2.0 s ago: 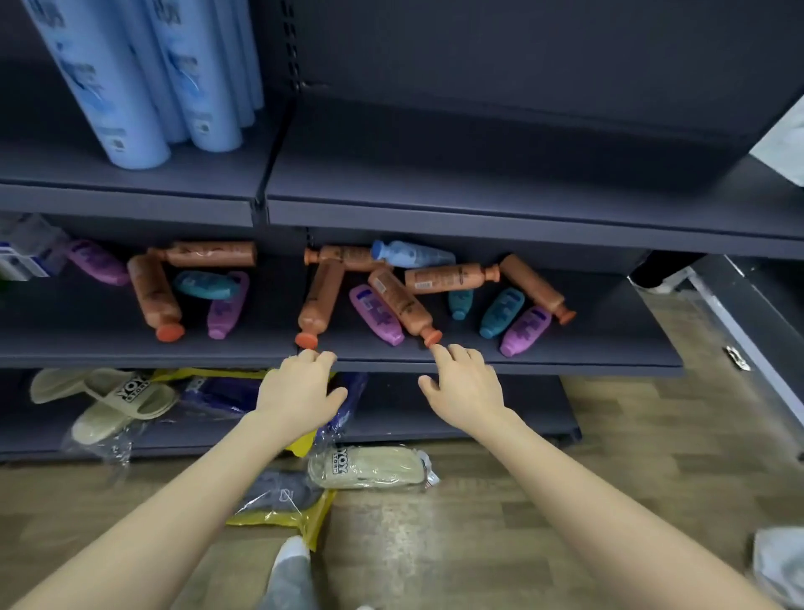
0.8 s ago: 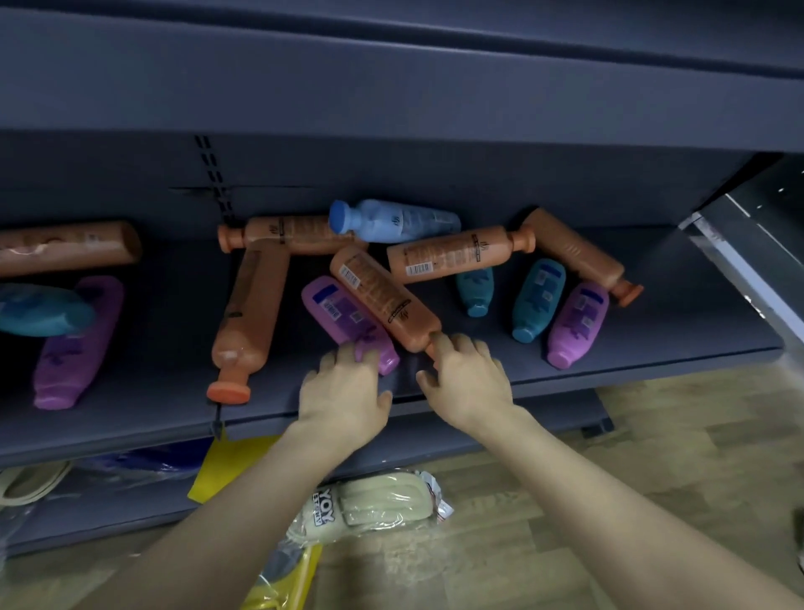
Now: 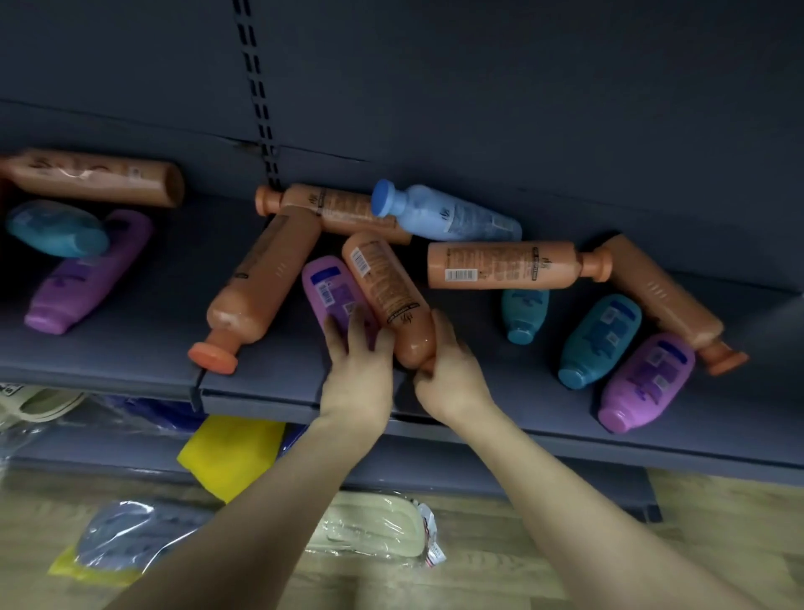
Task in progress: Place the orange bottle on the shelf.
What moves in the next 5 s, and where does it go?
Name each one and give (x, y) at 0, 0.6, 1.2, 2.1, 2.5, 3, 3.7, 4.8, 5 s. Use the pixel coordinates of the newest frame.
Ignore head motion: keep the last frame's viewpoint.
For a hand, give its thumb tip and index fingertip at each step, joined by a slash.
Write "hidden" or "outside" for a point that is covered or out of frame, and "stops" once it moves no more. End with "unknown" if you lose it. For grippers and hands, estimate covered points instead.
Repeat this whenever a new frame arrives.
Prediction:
orange shampoo bottle: (391, 299) (277, 277) stops
orange shampoo bottle: (509, 265) (509, 265) (509, 265) (496, 267) (537, 283) (707, 275) (776, 358) (750, 383) (750, 383)
small purple bottle: (337, 302) (225, 281) (223, 295) stops
left hand: (374, 361)/(384, 322) (253, 345)/(264, 305) (348, 332)/(356, 302) (467, 302)/(442, 276) (507, 317)/(486, 292) (660, 393)/(640, 344) (711, 452)/(720, 397) (453, 352)/(446, 308) (418, 334)/(409, 292)
right hand: (421, 368)/(431, 301) (299, 347)/(322, 283) (405, 320)/(415, 292) (460, 303)/(460, 297) (481, 285)/(495, 303) (642, 346)/(692, 328) (711, 408)/(776, 392) (478, 353)/(491, 312) (441, 335)/(450, 291)

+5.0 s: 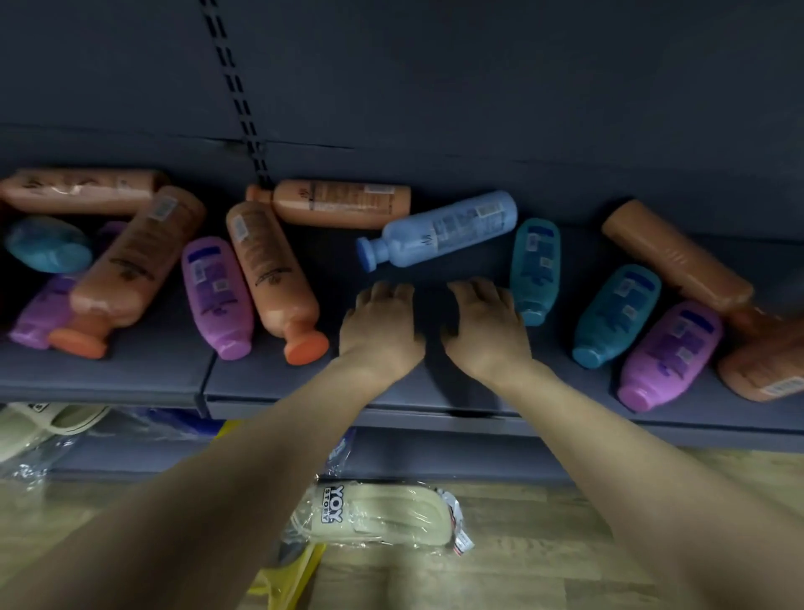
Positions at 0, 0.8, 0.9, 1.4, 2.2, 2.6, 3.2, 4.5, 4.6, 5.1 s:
light blue shampoo bottle: (441, 230) (452, 240) (455, 244) (456, 280) (598, 330) hidden hidden hidden hidden hidden
left hand: (419, 323)/(407, 280) (397, 286)/(381, 258) (407, 297)/(391, 265) (444, 318)/(426, 281) (623, 394)/(681, 197) unknown
right hand: (443, 322)/(450, 276) (435, 290)/(428, 229) (443, 295)/(435, 228) (440, 306)/(455, 239) (514, 484)/(500, 243) unknown

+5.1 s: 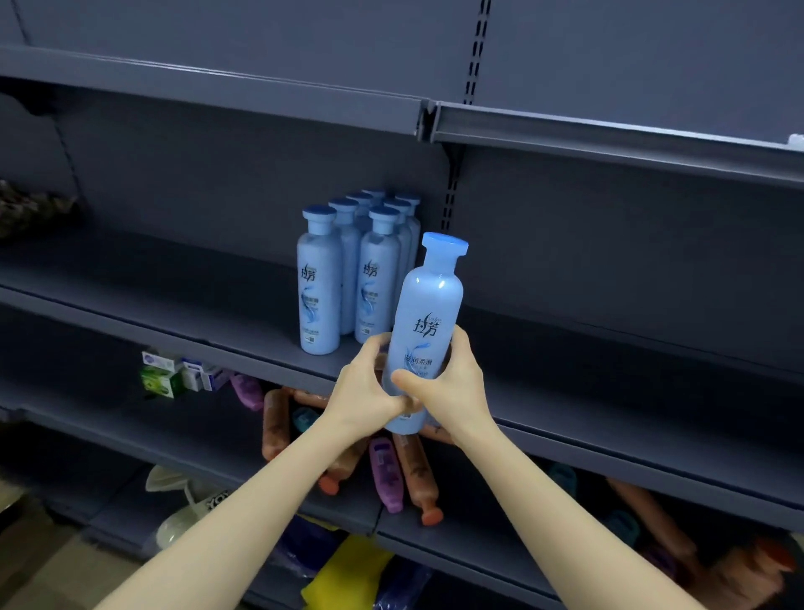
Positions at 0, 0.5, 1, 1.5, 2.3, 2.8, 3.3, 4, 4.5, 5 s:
light blue shampoo bottle: (422, 337) (375, 306) (369, 302) (363, 297) stops
left hand: (418, 404)/(407, 339) (374, 360)/(364, 308) (363, 346)/(355, 304) (321, 333)/(302, 286) (326, 330)/(315, 279) (325, 332)/(318, 293) (322, 366)/(316, 347) (437, 538)/(420, 496) (420, 590)/(406, 551) (400, 571)/(388, 542)
right hand: (395, 375)/(426, 325) (351, 335)/(387, 299) (347, 334)/(380, 296) (342, 323)/(375, 291) (344, 320)/(377, 292) (346, 323)/(375, 297) (374, 383)/(400, 353) (498, 561)/(511, 511) (479, 601)/(490, 561) (438, 580)/(453, 552)

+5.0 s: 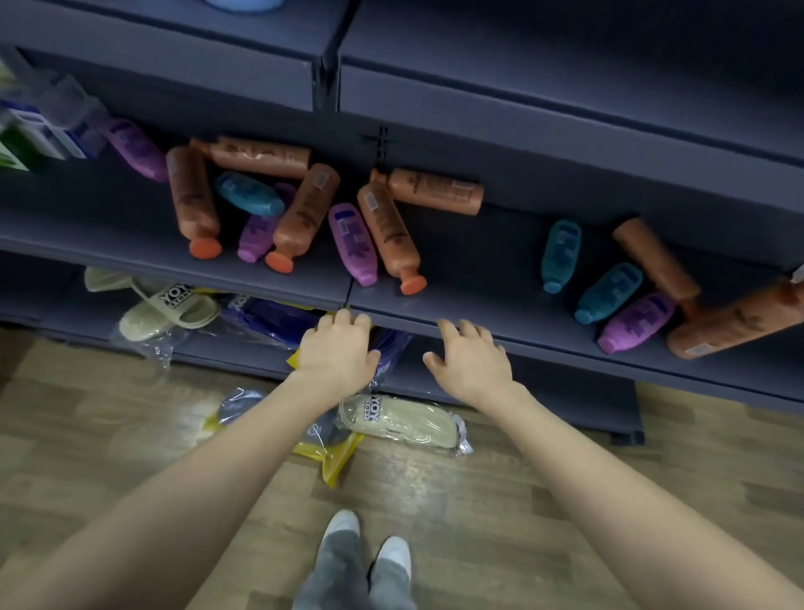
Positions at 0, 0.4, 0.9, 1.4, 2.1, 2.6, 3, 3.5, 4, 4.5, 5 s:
orange shampoo bottle: (389, 233) (389, 233) (388, 234) (391, 237) (426, 259) (480, 300) (584, 291) (707, 205) outside outside outside
left hand: (377, 345)/(361, 317) (380, 328)/(368, 305) (390, 299)/(382, 275) (391, 303)/(386, 276) (413, 309)/(401, 259) (465, 348)/(455, 269) (571, 374)/(541, 282) (782, 293)/(735, 150) outside unknown
right hand: (425, 349)/(441, 320) (411, 329)/(425, 306) (402, 296)/(409, 274) (403, 299)/(399, 285) (437, 257)/(442, 242) (487, 278)/(498, 261) (607, 239)/(661, 194) outside (687, 287)/(743, 89) (723, 131)/outside (653, 39)/outside

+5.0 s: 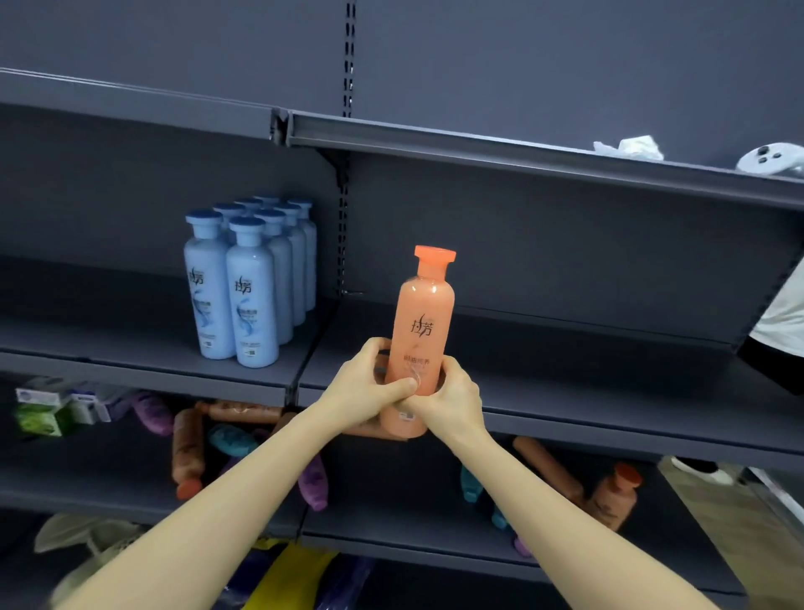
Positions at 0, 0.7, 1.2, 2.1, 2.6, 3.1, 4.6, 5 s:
orange shampoo bottle: (418, 347) (373, 296) (370, 289) (372, 277) (367, 271) stops
left hand: (416, 380)/(402, 342) (371, 326)/(360, 295) (368, 314)/(357, 289) (368, 301)/(358, 278) (360, 299)/(350, 275) (360, 294)/(349, 271) (358, 314)/(358, 307) (362, 337)/(362, 317)
right hand: (394, 397)/(417, 361) (353, 339)/(376, 318) (353, 329)/(373, 309) (355, 312)/(373, 294) (359, 306)/(371, 288) (358, 299)/(369, 284) (365, 314)/(371, 304) (379, 339)/(393, 319)

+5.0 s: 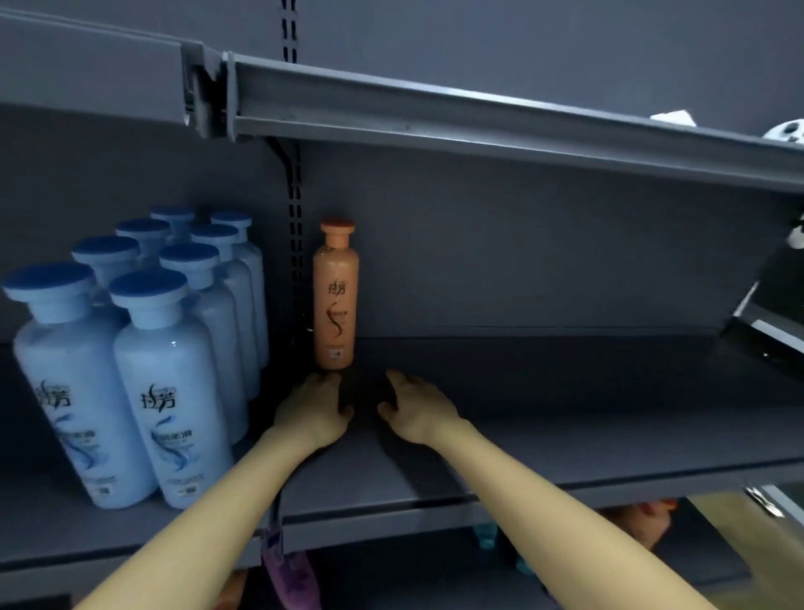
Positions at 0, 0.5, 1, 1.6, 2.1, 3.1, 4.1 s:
left hand: (352, 402)/(343, 369) (402, 413)/(390, 380) (578, 457)/(551, 418) (775, 599)/(725, 550) outside/(682, 585) (637, 591)/(620, 564) (637, 554)/(614, 505)
right hand: (378, 402)/(387, 365) (462, 428)/(472, 402) (630, 479)/(625, 455) (802, 606)/(784, 571) outside/(750, 606) (677, 598)/(678, 583) (633, 521)/(643, 496)

